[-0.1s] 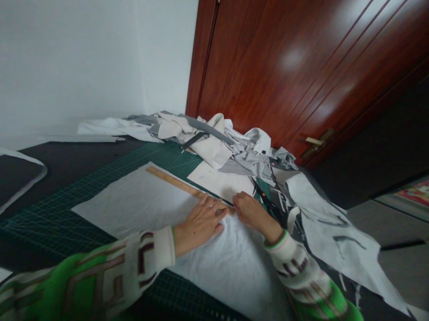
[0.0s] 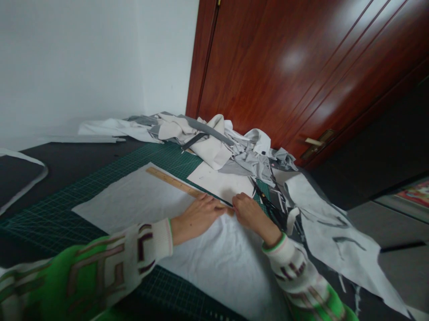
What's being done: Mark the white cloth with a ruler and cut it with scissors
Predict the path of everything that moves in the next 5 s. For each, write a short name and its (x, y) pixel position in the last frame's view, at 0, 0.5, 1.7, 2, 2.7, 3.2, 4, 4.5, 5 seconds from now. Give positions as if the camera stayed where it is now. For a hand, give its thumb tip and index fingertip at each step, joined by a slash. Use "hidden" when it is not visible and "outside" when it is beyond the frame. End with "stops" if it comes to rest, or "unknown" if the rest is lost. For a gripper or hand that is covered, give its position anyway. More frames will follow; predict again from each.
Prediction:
wooden ruler: (190, 190) (191, 191) (197, 193) (198, 194) (200, 195) (200, 195) (200, 194) (199, 195) (202, 196)
left hand: (219, 215)/(226, 212) (216, 206)/(222, 208) (217, 217)/(223, 215) (222, 223)/(227, 213) (222, 223)/(228, 212) (231, 226)/(238, 220) (237, 226)/(244, 220) (233, 215)/(236, 217) unknown
right hand: (237, 206)/(233, 208) (237, 206)/(234, 208) (234, 204)/(234, 208) (234, 206)/(235, 209) (247, 211)/(245, 213) (247, 210)/(244, 214) (251, 214)/(247, 217) (254, 212)/(255, 218) (261, 216)/(258, 221)

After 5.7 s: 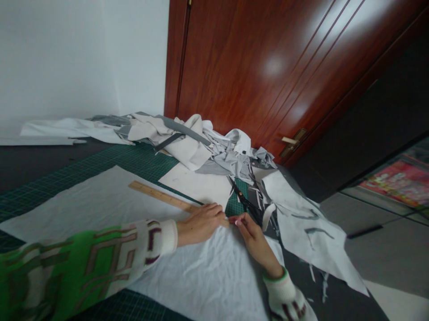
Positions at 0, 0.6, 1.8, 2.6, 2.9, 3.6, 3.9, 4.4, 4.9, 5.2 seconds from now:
wooden ruler: (180, 203) (196, 207) (202, 211) (211, 218) (213, 217) (213, 218) (215, 217) (225, 222) stops
pink tailor's chalk: (233, 219) (249, 222) hidden hidden hidden hidden hidden hidden hidden hidden
left hand: (219, 223)/(222, 224) (225, 231)/(233, 222) (209, 274)/(229, 245) (230, 270)/(246, 243) (239, 271)/(250, 245) (232, 270)/(249, 245) (233, 269)/(250, 246) (234, 267)/(246, 233) stops
right hand: (237, 220)/(235, 225) (254, 223)/(251, 227) (246, 234)/(244, 232) (260, 240)/(257, 237) (263, 241)/(259, 238) (268, 243)/(265, 239) (271, 245)/(269, 240) (281, 251)/(278, 245) (284, 254)/(281, 247) (283, 253)/(281, 247)

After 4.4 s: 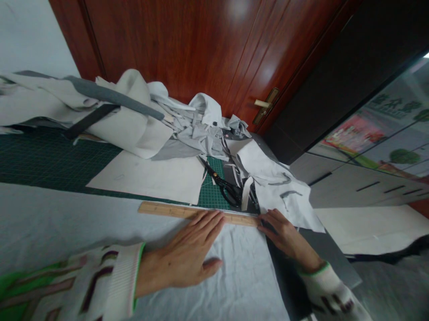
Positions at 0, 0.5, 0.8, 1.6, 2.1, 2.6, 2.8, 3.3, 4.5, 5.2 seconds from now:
pink tailor's chalk: hidden hidden hidden hidden hidden hidden hidden (233, 204) (203, 210) hidden
left hand: (216, 263)/(225, 222) (215, 263)/(222, 224) (215, 263)/(222, 224) (216, 262)/(222, 223) (219, 264)/(224, 225) (220, 263)/(224, 225) (219, 262)/(224, 225) (217, 262)/(223, 226) (224, 262)/(223, 233) (222, 262)/(224, 227)
right hand: (260, 226)/(257, 221) (263, 228)/(260, 222) (262, 227)/(260, 221) (263, 227)/(260, 221) (262, 227)/(261, 222) (262, 226)/(260, 221) (266, 223)/(262, 220) (230, 205)/(233, 208) (202, 208)/(203, 215) (239, 213)/(239, 220)

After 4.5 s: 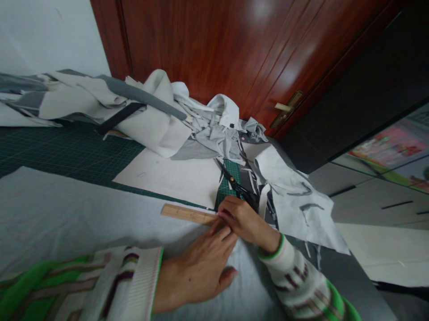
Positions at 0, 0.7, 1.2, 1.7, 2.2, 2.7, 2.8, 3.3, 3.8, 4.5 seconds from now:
wooden ruler: (218, 220) (218, 221) (220, 221) (220, 221) (221, 228) (219, 236) (215, 243) (213, 243) (210, 243) (214, 239)
pink tailor's chalk: (219, 214) hidden hidden (293, 222) (278, 211) (252, 182) (242, 180) (235, 173) (207, 179) (204, 177)
left hand: (241, 273)/(239, 241) (238, 273)/(240, 234) (238, 273)/(241, 233) (234, 270)/(241, 233) (235, 274)/(247, 232) (237, 286)/(250, 245) (238, 288)/(250, 249) (234, 283)/(246, 245) (240, 287)/(245, 248) (232, 278)/(239, 236)
right hand: (219, 212)/(220, 220) (256, 221)/(255, 229) (277, 224)/(271, 231) (293, 221)/(293, 227) (280, 210)/(279, 216) (251, 184)/(253, 188) (241, 180)/(244, 183) (233, 172)/(235, 177) (204, 177)/(209, 180) (237, 191)/(240, 189)

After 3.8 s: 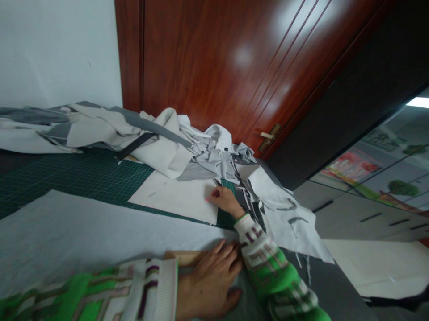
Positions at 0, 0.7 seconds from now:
left hand: (246, 297)/(247, 261) (238, 291)/(241, 250)
right hand: (207, 196)/(211, 199) (236, 209)/(238, 206)

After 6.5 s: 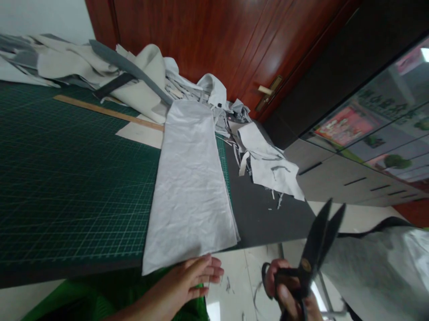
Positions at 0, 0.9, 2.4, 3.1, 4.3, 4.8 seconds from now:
black scissors: (306, 265) (241, 215) (245, 246) (248, 243) (249, 237) (265, 238)
left hand: (216, 252)/(223, 265) (227, 264)/(228, 251) (226, 262)/(226, 268) (234, 267)/(231, 271) (237, 259)/(225, 266) (235, 262)/(231, 264)
right hand: (277, 284)/(272, 274) (241, 232)/(242, 231) (236, 264)/(238, 255) (235, 262)/(242, 254) (230, 259)/(240, 253) (240, 256)/(249, 251)

